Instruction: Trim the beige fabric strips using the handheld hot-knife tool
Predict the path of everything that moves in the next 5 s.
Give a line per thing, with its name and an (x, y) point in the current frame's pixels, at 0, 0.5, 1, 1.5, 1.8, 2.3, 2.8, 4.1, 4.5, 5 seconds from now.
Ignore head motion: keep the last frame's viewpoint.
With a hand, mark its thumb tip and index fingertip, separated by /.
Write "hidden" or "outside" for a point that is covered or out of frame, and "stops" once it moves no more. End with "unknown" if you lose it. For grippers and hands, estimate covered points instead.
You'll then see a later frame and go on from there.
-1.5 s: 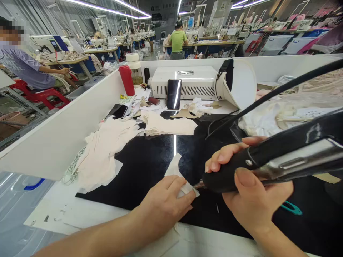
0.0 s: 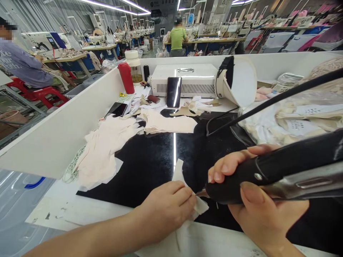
black handheld hot-knife tool: (284, 173) (276, 172) (263, 162) (261, 163) (263, 167) (259, 174) (250, 170) (263, 138) (288, 116) (307, 142)
beige fabric piece: (185, 211) (183, 214) (181, 216) (186, 212) (189, 216) (193, 218) (194, 219) (192, 218) (187, 217) (183, 182)
left hand: (196, 205)/(193, 201) (190, 204)/(192, 195) (188, 203)/(191, 195) (193, 207)/(193, 192) (183, 185)/(190, 185) (179, 194)/(183, 192) (180, 199)/(184, 195) (179, 194)/(182, 186) (189, 190)/(185, 194) (175, 165)/(176, 162)
right hand: (237, 175)/(251, 152) (240, 174)/(254, 151) (224, 160)/(240, 144) (219, 164)/(236, 147) (225, 170)/(239, 147) (227, 176)/(242, 152) (226, 173)/(243, 146) (213, 153)/(233, 128) (232, 153)/(240, 150) unknown

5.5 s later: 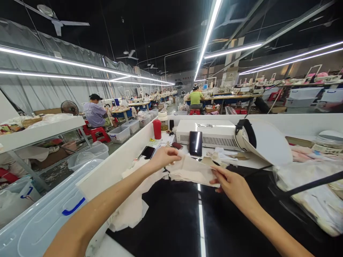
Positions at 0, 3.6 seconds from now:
left hand: (181, 159)/(179, 161) (189, 216)/(184, 222)

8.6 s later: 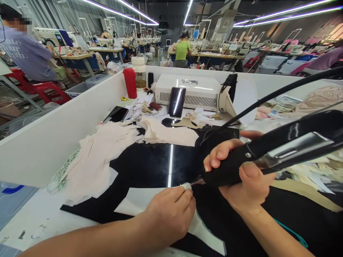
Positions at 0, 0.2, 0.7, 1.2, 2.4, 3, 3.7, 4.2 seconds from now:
black handheld hot-knife tool: (276, 151) (270, 151) (269, 151) (272, 149) (265, 150) (309, 174) (339, 238) (338, 242)
beige fabric piece: (166, 205) (166, 205) (166, 207) (167, 207) (166, 206) (159, 193) (158, 188) (158, 189)
left hand: (189, 204)/(194, 198) (190, 203)/(193, 199) (188, 203)/(192, 205) (188, 204)/(190, 205) (191, 203)/(191, 203) (176, 186)/(183, 185) (195, 214)/(197, 221) (200, 217)/(199, 220)
right hand: (238, 162)/(242, 137) (236, 161)/(238, 139) (230, 162)/(236, 139) (234, 159)/(239, 136) (223, 162)/(228, 141) (279, 182)/(278, 152) outside/(325, 204) outside/(323, 206)

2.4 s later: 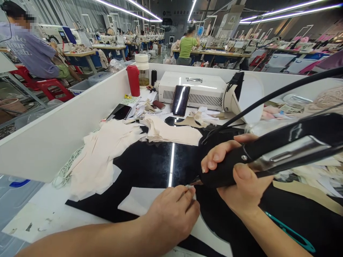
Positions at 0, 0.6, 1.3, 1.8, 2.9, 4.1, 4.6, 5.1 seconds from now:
black handheld hot-knife tool: (273, 151) (320, 177) outside outside outside outside outside outside
beige fabric piece: (169, 205) (161, 191) (160, 187) (161, 188) (161, 188) (161, 194) (161, 197) (163, 199)
left hand: (194, 202)/(193, 202) (179, 185)/(186, 184) (198, 213)/(199, 221) (203, 216)/(201, 220) (201, 220)/(202, 224) (192, 218)/(192, 226) (188, 226)/(192, 236) (194, 233)/(202, 236)
right hand: (232, 163)/(237, 142) (293, 185)/(291, 153) unknown

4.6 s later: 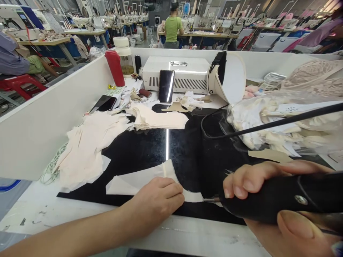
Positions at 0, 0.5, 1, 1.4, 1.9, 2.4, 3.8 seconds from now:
black handheld hot-knife tool: (295, 198) (313, 205) (307, 189) (285, 185) (299, 187) (305, 197) outside
left hand: (177, 199)/(181, 206) (182, 203)/(188, 204) (183, 207)/(189, 203) (185, 208)/(190, 204) (185, 208)/(190, 205) (184, 207)/(189, 207) (169, 191)/(174, 191)
right hand: (283, 201)/(287, 170) (284, 213)/(288, 175) (277, 194)/(280, 161) (252, 193)/(258, 160) (262, 189)/(267, 159) (279, 203)/(280, 168) (305, 207)/(296, 168)

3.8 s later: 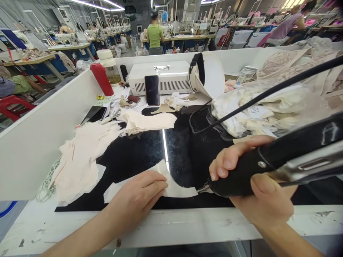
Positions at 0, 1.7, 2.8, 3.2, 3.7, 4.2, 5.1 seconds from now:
black handheld hot-knife tool: (281, 158) hidden (223, 141) (221, 143) (228, 133) (213, 155) (187, 121)
beige fabric piece: (153, 180) (153, 192) (152, 195) (154, 194) (156, 187) (157, 197) (161, 196)
left hand: (164, 188)/(170, 188) (170, 191)/(173, 175) (168, 190)/(178, 171) (170, 188)/(176, 171) (158, 187)/(163, 190) (157, 175)/(165, 173) (159, 177)/(165, 176)

